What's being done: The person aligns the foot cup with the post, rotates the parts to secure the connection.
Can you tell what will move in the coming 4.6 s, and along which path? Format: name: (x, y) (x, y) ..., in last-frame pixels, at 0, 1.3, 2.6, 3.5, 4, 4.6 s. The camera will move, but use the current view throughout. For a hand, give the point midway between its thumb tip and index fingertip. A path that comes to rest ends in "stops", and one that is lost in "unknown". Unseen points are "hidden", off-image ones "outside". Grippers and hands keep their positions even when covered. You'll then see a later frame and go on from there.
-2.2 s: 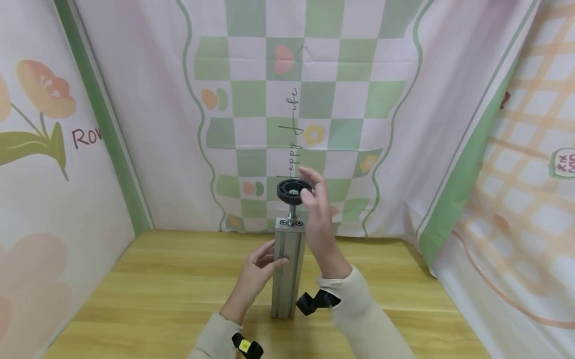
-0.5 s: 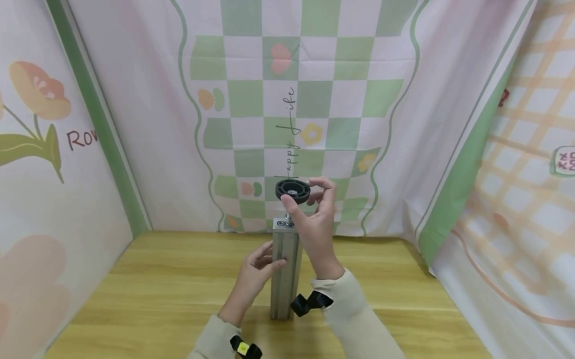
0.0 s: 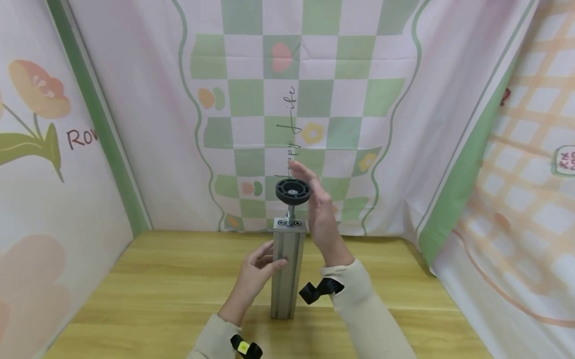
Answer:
right hand: (317, 172) (308, 190) (308, 181) (304, 188) (309, 177) (309, 183)

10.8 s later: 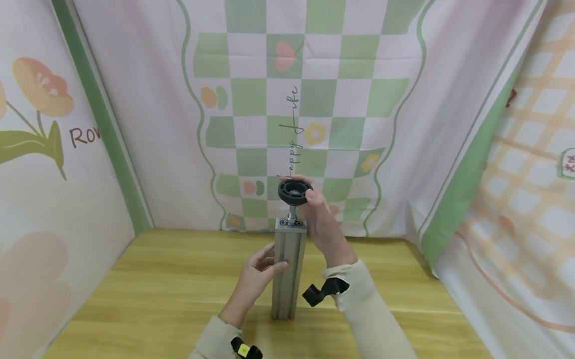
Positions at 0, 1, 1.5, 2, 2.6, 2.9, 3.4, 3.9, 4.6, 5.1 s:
right hand: (310, 184) (316, 181) (311, 180) (314, 184) (314, 193) (312, 191) (315, 179) (313, 185) (314, 193) (306, 196)

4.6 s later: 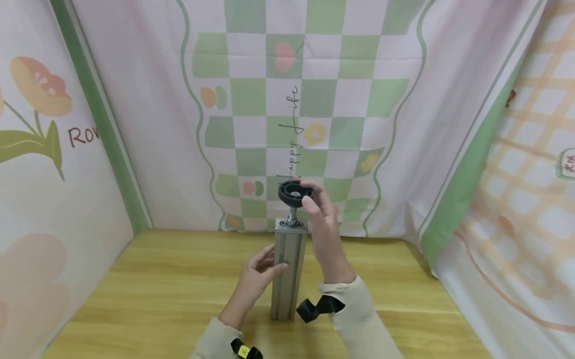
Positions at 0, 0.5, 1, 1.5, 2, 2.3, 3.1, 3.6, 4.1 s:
right hand: (315, 193) (306, 196) (309, 181) (310, 183) (304, 189) (302, 189) (311, 181) (308, 187) (303, 187)

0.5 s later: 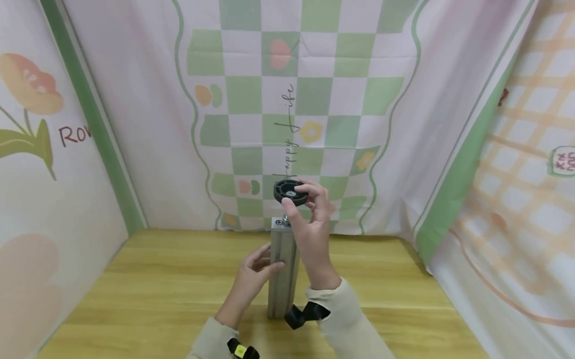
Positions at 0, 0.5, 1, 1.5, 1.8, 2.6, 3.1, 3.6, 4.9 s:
right hand: (302, 195) (305, 180) (306, 182) (301, 188) (298, 188) (308, 180) (304, 186) (299, 186) (308, 185)

